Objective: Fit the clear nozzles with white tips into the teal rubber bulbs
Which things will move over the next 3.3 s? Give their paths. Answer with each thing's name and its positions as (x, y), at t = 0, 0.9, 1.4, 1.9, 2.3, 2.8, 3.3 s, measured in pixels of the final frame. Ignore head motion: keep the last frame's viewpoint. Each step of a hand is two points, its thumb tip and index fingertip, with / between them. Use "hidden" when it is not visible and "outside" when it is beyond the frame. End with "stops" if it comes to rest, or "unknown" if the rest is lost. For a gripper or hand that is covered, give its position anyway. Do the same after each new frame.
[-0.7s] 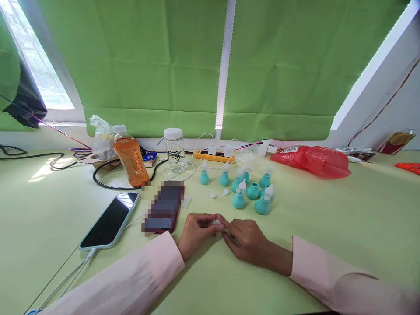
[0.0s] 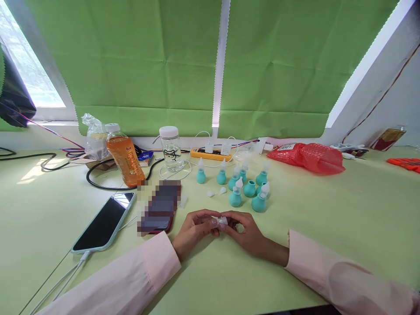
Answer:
clear nozzle with white tip: (220, 222) (218, 220) (215, 217) (212, 215) (214, 214) (217, 221) (217, 223)
teal rubber bulb: (261, 191) (261, 191) (261, 191) (276, 179) (242, 213) (235, 227) (234, 226)
left hand: (220, 223)/(223, 217) (217, 218)/(221, 215) (214, 214)/(217, 208) (216, 217)/(215, 209) (216, 216)/(216, 215) (220, 220)/(222, 223) (225, 228)/(225, 234)
right hand: (221, 226)/(217, 221) (270, 188)/(275, 180) (276, 192)/(268, 183) (281, 176)/(283, 173) (240, 215)/(241, 205) (227, 231)/(229, 222) (222, 235)/(227, 223)

